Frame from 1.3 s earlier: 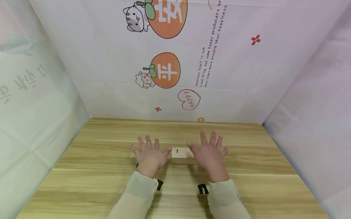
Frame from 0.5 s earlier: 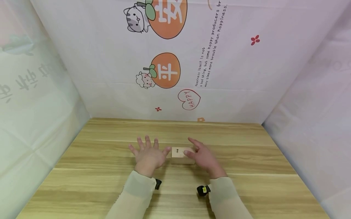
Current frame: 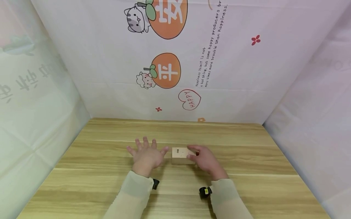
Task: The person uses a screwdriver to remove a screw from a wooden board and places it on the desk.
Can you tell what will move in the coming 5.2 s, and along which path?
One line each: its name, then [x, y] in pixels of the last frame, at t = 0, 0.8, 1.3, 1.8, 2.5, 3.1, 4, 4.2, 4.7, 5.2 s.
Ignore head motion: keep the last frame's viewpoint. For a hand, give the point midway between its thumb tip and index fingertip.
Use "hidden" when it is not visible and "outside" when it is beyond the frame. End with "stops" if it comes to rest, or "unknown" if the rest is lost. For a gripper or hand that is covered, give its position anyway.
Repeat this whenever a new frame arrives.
black-handled screwdriver: hidden [140, 163] [140, 163] [140, 163] [141, 153] [135, 129] [166, 131] [169, 133] [173, 134] [174, 135]
left hand: [164, 144] [146, 143] [148, 150] [149, 154] [147, 138] [134, 117] [165, 121] [168, 124] [173, 124] [176, 125]

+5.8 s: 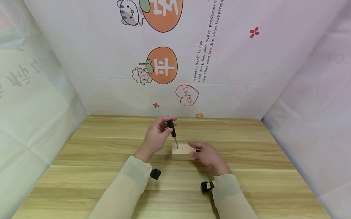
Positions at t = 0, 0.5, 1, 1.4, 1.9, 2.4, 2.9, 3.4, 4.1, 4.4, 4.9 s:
left hand: [177, 123] [179, 121] [183, 123] [186, 124] [187, 122] [186, 124] [186, 122] [188, 126] [186, 120] [188, 124] [183, 120]

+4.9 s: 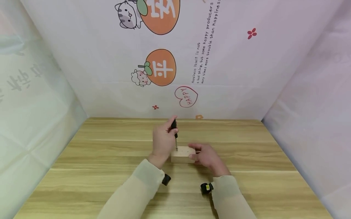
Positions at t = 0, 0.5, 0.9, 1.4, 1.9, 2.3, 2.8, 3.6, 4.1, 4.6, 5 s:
left hand: [182, 122] [185, 123] [183, 122] [184, 128] [187, 124] stops

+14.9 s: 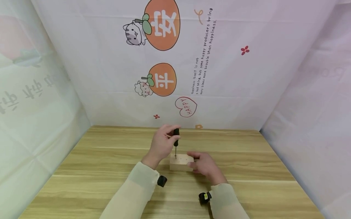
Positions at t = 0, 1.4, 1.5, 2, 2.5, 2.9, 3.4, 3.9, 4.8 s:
left hand: [185, 132] [183, 133] [183, 133] [184, 133] [180, 132] [180, 132] [177, 131] [180, 132] [181, 131]

